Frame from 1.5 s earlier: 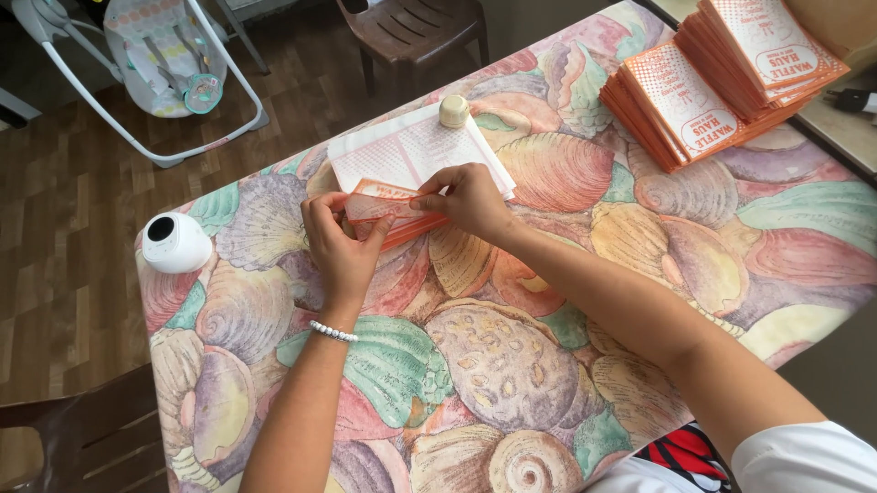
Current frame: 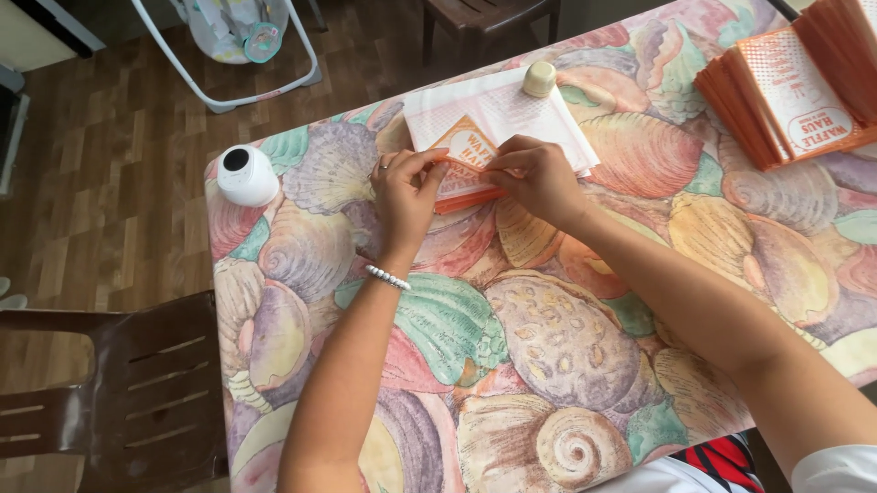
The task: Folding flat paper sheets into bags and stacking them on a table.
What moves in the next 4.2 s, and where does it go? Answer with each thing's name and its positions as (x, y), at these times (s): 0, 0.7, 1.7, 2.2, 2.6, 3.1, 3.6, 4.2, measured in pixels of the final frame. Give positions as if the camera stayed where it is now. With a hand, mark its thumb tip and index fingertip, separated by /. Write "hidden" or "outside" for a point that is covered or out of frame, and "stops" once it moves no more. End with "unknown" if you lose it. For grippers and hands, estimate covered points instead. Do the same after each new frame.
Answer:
white and orange Waffle Haus paper sheet: (496, 134) (481, 128) (451, 116) (652, 198) (670, 211) (637, 179) (606, 175) (597, 181)
left hand: (452, 165)/(448, 161) (449, 182)/(441, 180) (386, 145)/(377, 134) (564, 182)/(553, 181) (596, 195)/(591, 195) (562, 183)/(541, 180) (539, 197)/(534, 175) (512, 194)/(517, 198)
right hand: (485, 177)/(485, 168) (499, 173)/(483, 144) outside unknown

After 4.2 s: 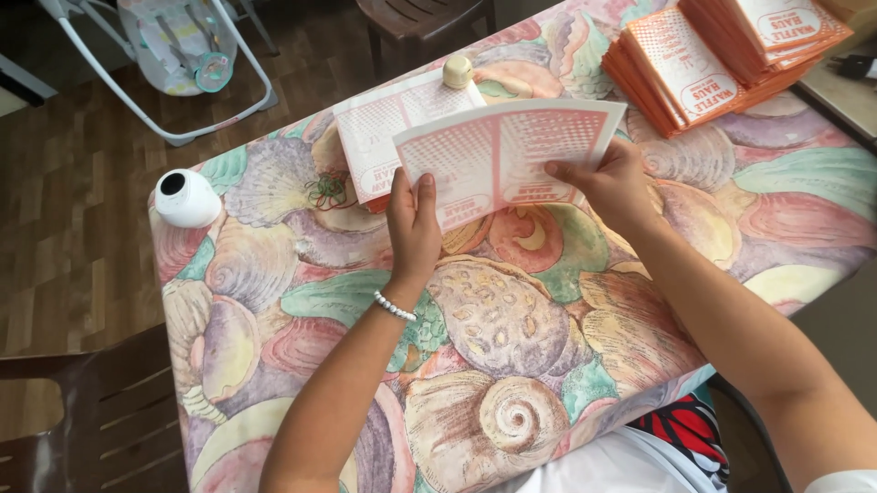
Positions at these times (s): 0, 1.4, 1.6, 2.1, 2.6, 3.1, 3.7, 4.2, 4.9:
white and orange Waffle Haus paper sheet: (499, 159) (506, 159) (506, 161) (500, 173) (536, 290) (525, 301) stops
left hand: (422, 180)/(429, 183) (430, 184)/(438, 187) (435, 185)/(446, 188) (433, 186)/(441, 204) (446, 288)/(439, 263) (438, 254)/(443, 250) (435, 248)/(440, 255) (444, 251)/(440, 262) (444, 254)/(443, 260)
right hand: (537, 171)/(552, 151) (544, 171)/(559, 157) (540, 173)/(553, 155) (495, 142)/(509, 96) (524, 208)/(521, 214) (503, 237)/(498, 236) (529, 250)/(499, 242) (526, 247)/(496, 245) (522, 247)/(470, 246)

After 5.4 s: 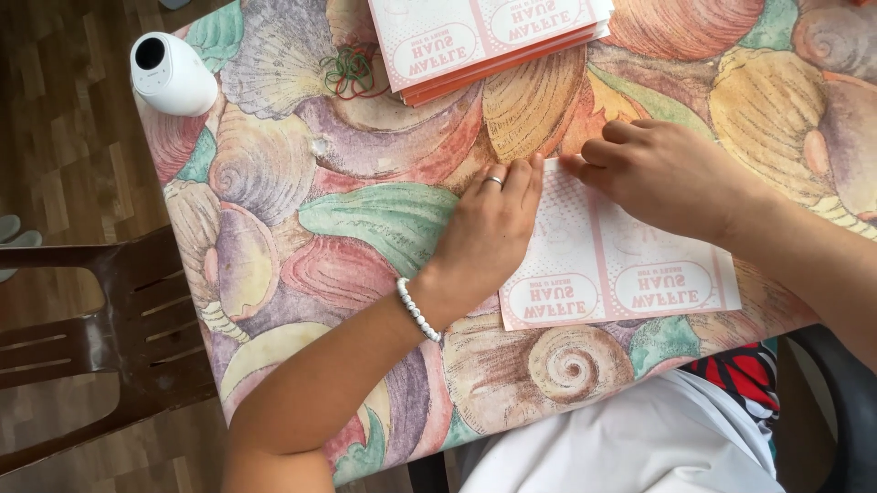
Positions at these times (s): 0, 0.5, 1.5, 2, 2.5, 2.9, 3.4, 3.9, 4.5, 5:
white and orange Waffle Haus paper sheet: (603, 240) (603, 239) (603, 238) (601, 238) (601, 239) (600, 239) (600, 239) (598, 246) (704, 168) (673, 164)
left hand: (515, 197)/(537, 158) (516, 198)/(547, 156) (548, 185)/(567, 164) (550, 194)/(595, 155) (558, 190)/(594, 155) (516, 186)/(545, 159) (534, 185)/(542, 165) (609, 179)/(601, 161) (595, 156)/(578, 144) (570, 164)/(561, 186)
right hand: (607, 173)/(564, 161) (612, 167)/(567, 156) (675, 162)/(620, 152) (703, 156)/(666, 150) (660, 170)/(631, 152) (664, 165)/(649, 163) (693, 161)/(697, 165) (713, 151)/(707, 129) (776, 182)/(795, 128) (787, 126)/outside

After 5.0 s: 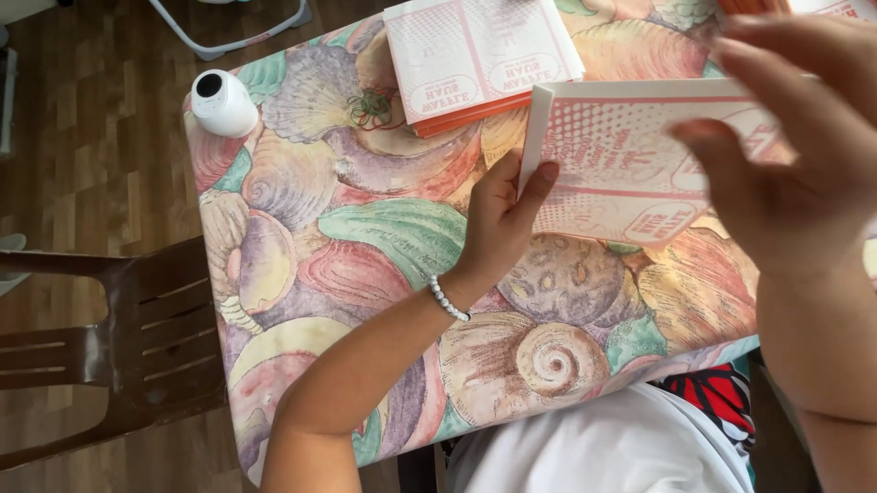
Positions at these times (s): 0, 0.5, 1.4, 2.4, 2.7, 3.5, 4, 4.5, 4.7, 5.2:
white and orange Waffle Haus paper sheet: (628, 171) (598, 187) (573, 256) (578, 254) (577, 257) (576, 256) (578, 262) stops
left hand: (552, 170)/(546, 189) (546, 208)/(544, 195) (498, 236)/(486, 197) (500, 233)/(487, 196) (499, 233)/(486, 192) (497, 230)/(495, 170) (498, 230)/(516, 187) (505, 232)/(522, 186) (505, 227)/(531, 185) (508, 225)/(529, 181)
right hand: (682, 125)/(728, 42) (548, 86)/(554, 98) (496, 184)/(493, 182) (521, 196)/(529, 198) (520, 197)/(526, 202) (521, 196)/(517, 200) (619, 179)/(583, 184) (606, 190)/(568, 184) stops

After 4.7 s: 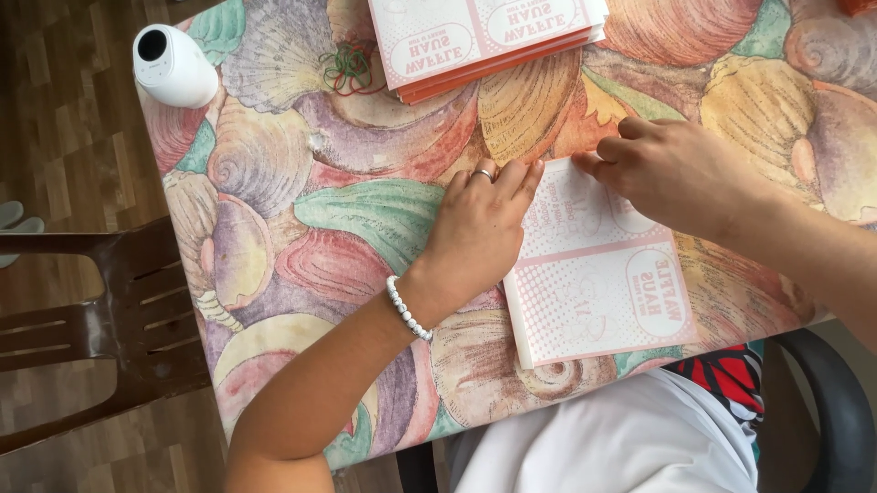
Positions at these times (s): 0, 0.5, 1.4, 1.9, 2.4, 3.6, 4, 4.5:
white and orange Waffle Haus paper sheet: (595, 255) (598, 254) (590, 256) (588, 253) (589, 253) (597, 157) (552, 174) (586, 124)
left hand: (507, 214)/(538, 165) (511, 211)/(537, 160) (537, 197)/(562, 168) (539, 191)/(554, 159) (518, 175)/(515, 169) (484, 120)/(484, 109) (482, 121)/(484, 102) (502, 144)/(499, 125)
right hand: (624, 167)/(580, 157) (623, 165)/(577, 154) (653, 172)/(619, 157) (638, 179)/(601, 153) (627, 120)/(618, 113) (656, 116)/(636, 117) (614, 185)/(587, 29) (579, 123)/(588, 93)

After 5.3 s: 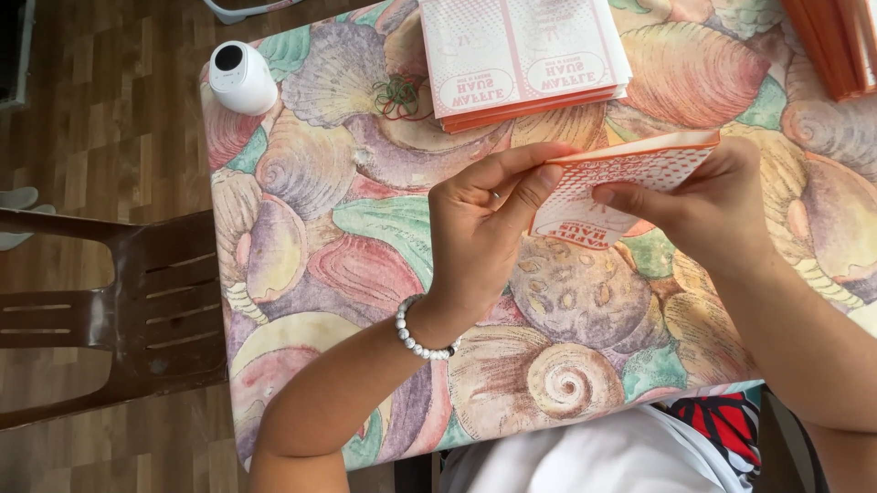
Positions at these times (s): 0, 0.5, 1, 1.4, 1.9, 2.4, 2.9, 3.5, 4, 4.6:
white and orange Waffle Haus paper sheet: (610, 185) (603, 195) (602, 205) (582, 199) (552, 218) (575, 189) (583, 186) (600, 207) (622, 212) (634, 224)
left hand: (553, 172)/(564, 148) (548, 170)/(555, 149) (541, 164)/(548, 152) (542, 168)/(555, 162) (526, 150)/(535, 146) (524, 159)/(531, 154) (534, 164)/(543, 161) (541, 166)/(547, 159) (540, 187)/(541, 184) (549, 211)/(549, 207)
right hand: (599, 194)/(612, 167) (588, 206)/(600, 171) (596, 213)/(618, 144) (588, 240)/(601, 206) (607, 258)/(605, 212) (642, 174)/(653, 158) (660, 183)/(665, 183) (684, 181)/(701, 170) (596, 157)/(610, 115) (574, 267)/(583, 265)

